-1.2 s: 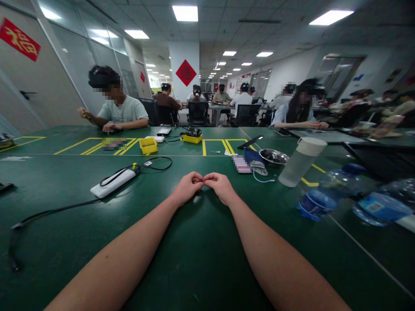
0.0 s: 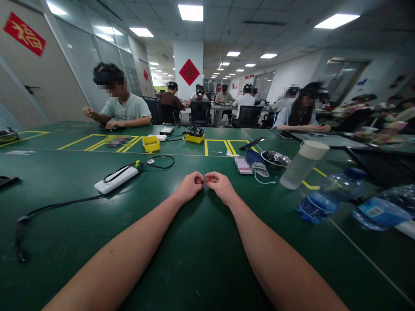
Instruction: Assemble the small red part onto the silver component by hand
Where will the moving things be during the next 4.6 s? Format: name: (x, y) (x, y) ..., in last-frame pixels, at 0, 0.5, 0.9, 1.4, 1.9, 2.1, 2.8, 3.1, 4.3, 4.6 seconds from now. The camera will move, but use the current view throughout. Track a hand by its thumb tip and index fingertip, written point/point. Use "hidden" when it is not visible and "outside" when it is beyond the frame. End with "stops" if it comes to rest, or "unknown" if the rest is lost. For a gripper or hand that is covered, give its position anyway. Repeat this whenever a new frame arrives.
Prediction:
left hand: (203, 187)/(204, 182) (205, 184)/(204, 181) (205, 183)/(204, 179) (205, 181)/(206, 179) (205, 181)/(206, 174) (206, 179)/(205, 175) (204, 175)/(207, 178) (209, 180)/(209, 179) (205, 185)/(202, 182) (192, 183)/(190, 181)

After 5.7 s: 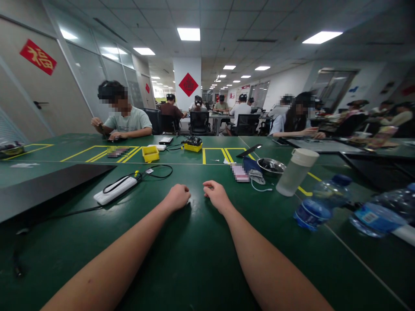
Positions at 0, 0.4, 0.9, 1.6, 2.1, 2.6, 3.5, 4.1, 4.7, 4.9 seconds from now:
left hand: (188, 194)/(191, 196) (204, 196)/(208, 195) (198, 195)/(203, 194) (201, 191)/(205, 189) (201, 192)/(204, 189) (201, 192)/(204, 188) stops
right hand: (205, 189)/(203, 185) (208, 192)/(205, 189) (203, 194)/(205, 195) (207, 189)/(205, 189) (208, 192)/(203, 187) stops

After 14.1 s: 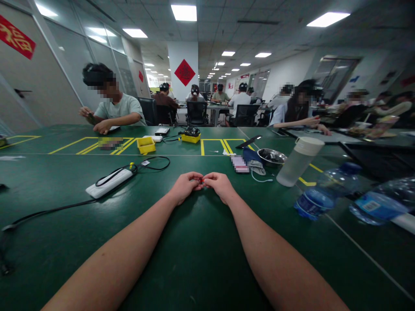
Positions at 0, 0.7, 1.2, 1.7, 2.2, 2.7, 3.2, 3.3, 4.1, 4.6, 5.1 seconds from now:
left hand: (201, 184)/(204, 178) (203, 184)/(204, 178) (201, 183)/(204, 175) (200, 184)/(204, 177) (202, 184)/(204, 177) (201, 187)/(202, 181) (200, 186)/(202, 180) (200, 185)/(202, 181) (202, 186)/(204, 182) (201, 186)/(202, 185) (201, 188)/(202, 186)
right hand: (204, 182)/(203, 180) (204, 182)/(204, 179) (206, 180)/(204, 179) (205, 182)/(203, 179) (205, 182)/(204, 179) (203, 183)/(203, 176) (204, 184)/(202, 177) (204, 184)/(202, 178) (206, 185)/(202, 174) (224, 177)/(221, 174) (236, 165)/(239, 164)

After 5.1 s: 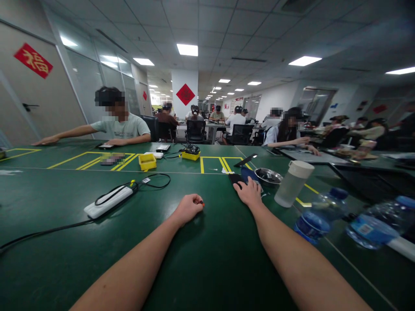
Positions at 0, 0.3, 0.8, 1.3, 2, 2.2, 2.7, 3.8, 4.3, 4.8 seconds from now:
small red part: (202, 205) (203, 205) (206, 204) (208, 209) (213, 207) (212, 207) (211, 208) (212, 206) stops
left hand: (201, 208)/(202, 206) (201, 208)/(202, 207) (205, 208)/(206, 208) (207, 213)/(209, 211) (209, 211)/(211, 207) (209, 211)/(211, 207) (208, 212)/(211, 208) (209, 211)/(211, 206) stops
right hand: (235, 184)/(238, 183) (235, 184)/(239, 183) (221, 203)/(222, 201) (209, 213)/(209, 211) (211, 211)/(211, 208) (211, 211)/(211, 208) (212, 213)/(211, 210) (214, 210)/(212, 207) stops

